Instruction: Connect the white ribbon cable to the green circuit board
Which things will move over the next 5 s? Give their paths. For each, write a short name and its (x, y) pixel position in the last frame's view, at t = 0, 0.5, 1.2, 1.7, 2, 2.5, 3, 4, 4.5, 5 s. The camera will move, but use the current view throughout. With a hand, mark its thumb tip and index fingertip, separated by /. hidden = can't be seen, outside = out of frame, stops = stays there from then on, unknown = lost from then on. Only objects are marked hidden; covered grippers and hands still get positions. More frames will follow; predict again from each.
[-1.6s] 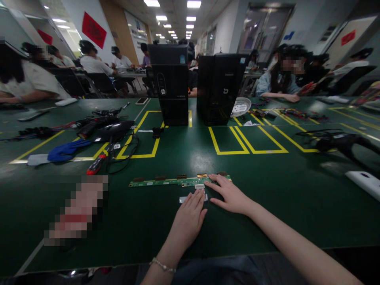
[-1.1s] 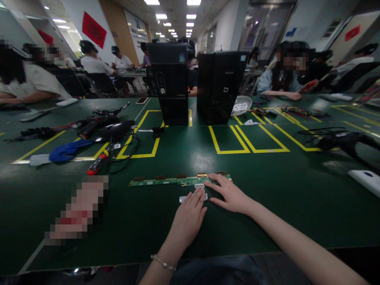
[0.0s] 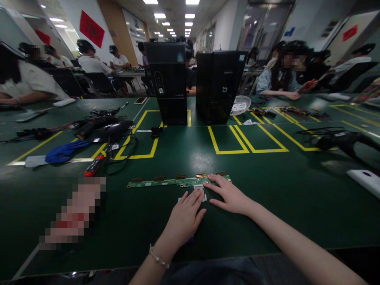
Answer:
long green circuit board: (179, 181) (179, 181) (179, 182) (178, 182) (177, 181) (178, 182) (196, 181) (276, 174) (312, 170) (313, 167)
white ribbon cable: (189, 205) (188, 208) (187, 212) (187, 212) (187, 212) (187, 212) (203, 212) (268, 179) (292, 167) (295, 165)
left hand: (204, 210)/(206, 194) (202, 207)/(206, 194) (184, 196)/(190, 186) (172, 205)/(177, 196) (168, 203)/(172, 192) stops

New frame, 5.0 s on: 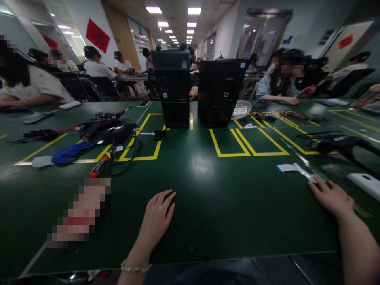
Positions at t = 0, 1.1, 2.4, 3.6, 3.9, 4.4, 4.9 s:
long green circuit board: (313, 169) (314, 170) (314, 170) (315, 170) (313, 170) (311, 169) (281, 167)
white ribbon cable: (296, 169) hidden (193, 211) stops

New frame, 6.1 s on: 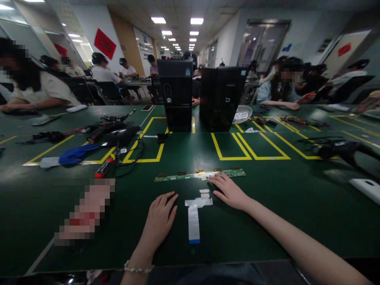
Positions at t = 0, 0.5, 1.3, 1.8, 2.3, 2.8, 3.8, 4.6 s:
long green circuit board: (201, 175) (195, 175) (191, 178) (190, 180) (189, 180) (190, 179) (189, 182) (189, 183)
left hand: (174, 206)/(178, 195) (174, 205)/(178, 195) (183, 209)/(188, 198) (206, 212)/(210, 199) (210, 214)/(211, 199) stops
right hand: (213, 192)/(208, 181) (208, 195)/(202, 182) (220, 191)/(215, 179) (223, 183)/(226, 190) (221, 186)/(225, 192) (219, 192)/(211, 183) (215, 194)/(209, 185) (215, 194)/(209, 185)

